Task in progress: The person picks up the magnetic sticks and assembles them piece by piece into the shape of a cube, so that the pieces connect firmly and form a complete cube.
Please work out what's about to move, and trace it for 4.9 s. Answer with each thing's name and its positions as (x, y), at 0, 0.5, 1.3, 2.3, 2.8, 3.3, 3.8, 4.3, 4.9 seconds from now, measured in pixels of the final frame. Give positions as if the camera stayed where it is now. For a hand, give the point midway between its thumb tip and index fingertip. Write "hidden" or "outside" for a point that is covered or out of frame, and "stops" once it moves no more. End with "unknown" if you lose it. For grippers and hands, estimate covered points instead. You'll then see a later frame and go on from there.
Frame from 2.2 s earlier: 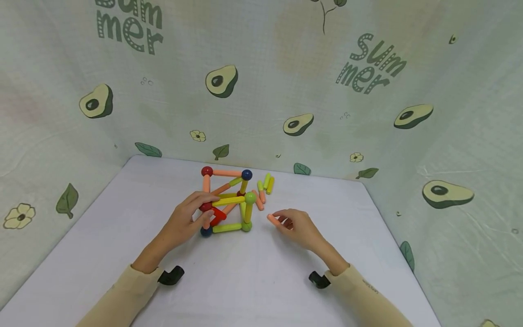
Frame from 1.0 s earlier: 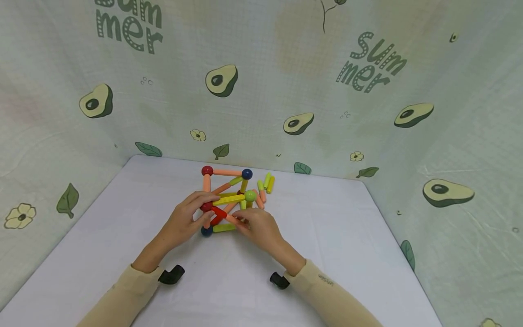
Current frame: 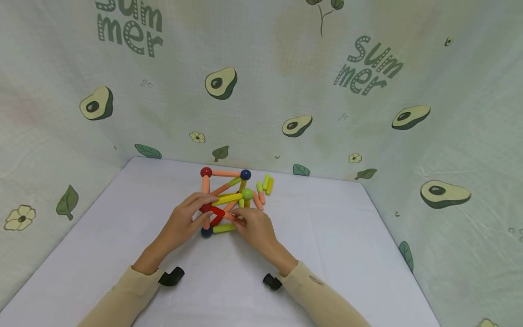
magnetic stick-and-ball cube frame: (226, 201) (226, 200) (223, 198) (215, 196) (215, 197) (216, 196) (215, 197) (216, 196) (219, 195)
short peach magnetic stick: (231, 217) (233, 218) (220, 220) (209, 222) hidden hidden hidden hidden hidden
long peach magnetic stick: (257, 202) (257, 202) (257, 202) (256, 200) (260, 203) (247, 197) (234, 199) (235, 196) (231, 196)
left hand: (214, 210) (212, 208) (222, 204) (214, 211) (217, 209) (225, 208) (227, 205) (225, 205) (218, 203)
right hand: (231, 219) (246, 217) (233, 224) (257, 204) (266, 206) (253, 199) (242, 199) (241, 191) (240, 193)

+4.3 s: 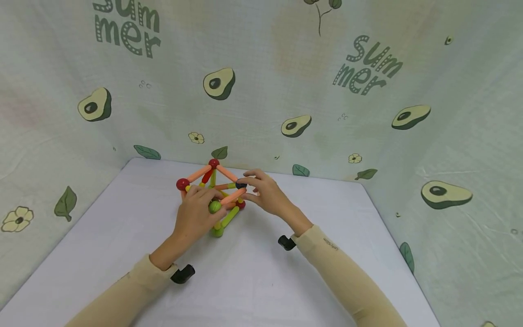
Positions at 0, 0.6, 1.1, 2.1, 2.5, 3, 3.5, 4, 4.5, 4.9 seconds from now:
short peach magnetic stick: (260, 197) (260, 197) (260, 197) (260, 197) (260, 196) (264, 197) (263, 198) (266, 199) (268, 205) (244, 213)
short lime green magnetic stick: (259, 187) (259, 187) (259, 187) (259, 187) (259, 187) (255, 189) (255, 193) (255, 198) stops
left hand: (223, 206) (216, 204) (212, 203) stops
right hand: (239, 192) (238, 194) (238, 196) (265, 193) (261, 195) (261, 196) (261, 198) (264, 201) (266, 207) (244, 216)

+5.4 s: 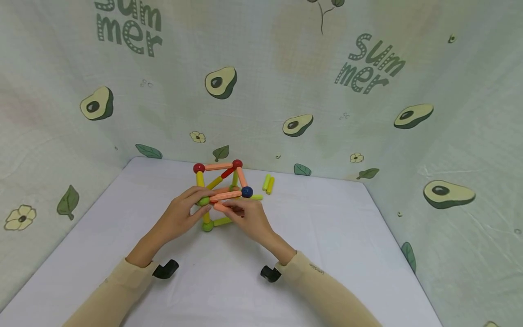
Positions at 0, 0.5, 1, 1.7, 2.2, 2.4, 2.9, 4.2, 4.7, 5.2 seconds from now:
yellow magnetic stick: (270, 184) (270, 184) (270, 184) (270, 184) (270, 192) (270, 198) (270, 207) (231, 214) stops
right hand: (221, 210) (214, 210) (227, 212) (276, 192) (272, 197) (271, 201) (270, 210) (231, 217) (234, 213) (236, 214)

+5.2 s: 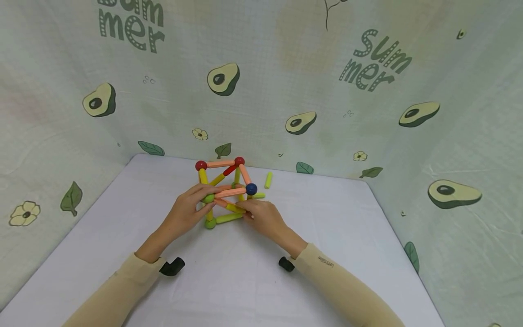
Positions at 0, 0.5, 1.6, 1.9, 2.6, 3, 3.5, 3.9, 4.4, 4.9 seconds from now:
yellow magnetic stick: (235, 209) (236, 209) (235, 208) (234, 208) (233, 209) (239, 218) (246, 230) (253, 239) (262, 227) (267, 228)
right hand: (239, 212) (244, 212) (229, 207) (224, 206) (227, 212) (223, 209) (233, 229) (250, 253) (260, 231) (267, 231)

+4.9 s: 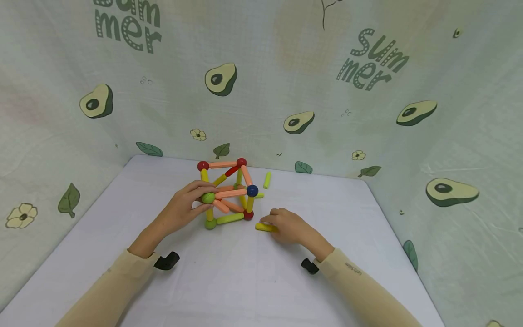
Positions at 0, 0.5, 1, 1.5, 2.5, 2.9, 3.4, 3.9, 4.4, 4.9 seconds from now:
short peach magnetic stick: (221, 205) (221, 206) (233, 222) (247, 238) stops
yellow magnetic stick: (266, 228) (281, 229) (271, 228) (260, 227) (240, 216) (226, 217) stops
left hand: (213, 201) (213, 202) (212, 201) (213, 201) (214, 201) (214, 201) (213, 201) (210, 201) (205, 212) (223, 219)
right hand: (266, 230) (222, 210) (231, 225) (252, 233) (242, 221) (229, 221) (229, 218) stops

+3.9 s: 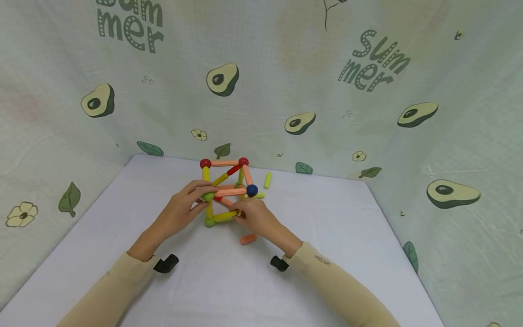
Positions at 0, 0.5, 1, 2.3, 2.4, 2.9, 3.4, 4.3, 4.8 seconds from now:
short peach magnetic stick: (248, 239) (248, 239) (248, 239) (246, 214) (246, 215) (249, 209) (248, 209) (244, 208) (240, 202)
left hand: (211, 201) (206, 212) (224, 219) (227, 221) (227, 221) (227, 222) (227, 221) (236, 215) (233, 210)
right hand: (230, 216) (232, 215) (232, 217) (245, 219) (244, 219) (247, 215) (245, 215) (251, 206) (244, 195)

